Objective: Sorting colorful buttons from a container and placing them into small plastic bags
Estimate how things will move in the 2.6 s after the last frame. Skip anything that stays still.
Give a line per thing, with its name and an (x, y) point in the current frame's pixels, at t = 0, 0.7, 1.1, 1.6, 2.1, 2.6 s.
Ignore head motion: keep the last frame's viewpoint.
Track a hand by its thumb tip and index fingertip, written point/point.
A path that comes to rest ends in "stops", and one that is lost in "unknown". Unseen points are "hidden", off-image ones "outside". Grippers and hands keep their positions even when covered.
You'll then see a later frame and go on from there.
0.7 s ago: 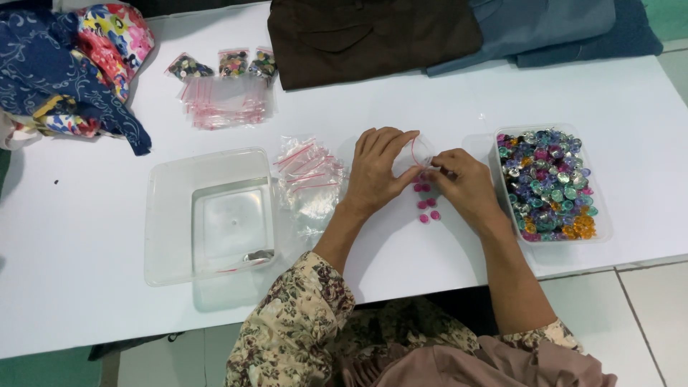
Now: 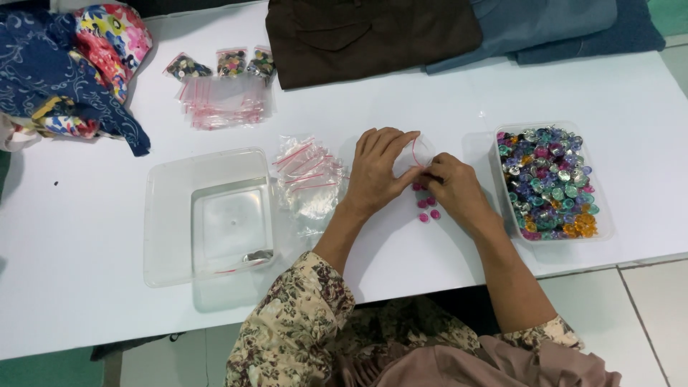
pink button: (430, 163) (440, 148) (433, 151) hidden hidden hidden
right hand: (426, 180)/(421, 178) (442, 149)/(443, 142) (436, 151)/(437, 143) (439, 149)/(439, 139) (442, 148)/(442, 139) (417, 192)/(414, 178)

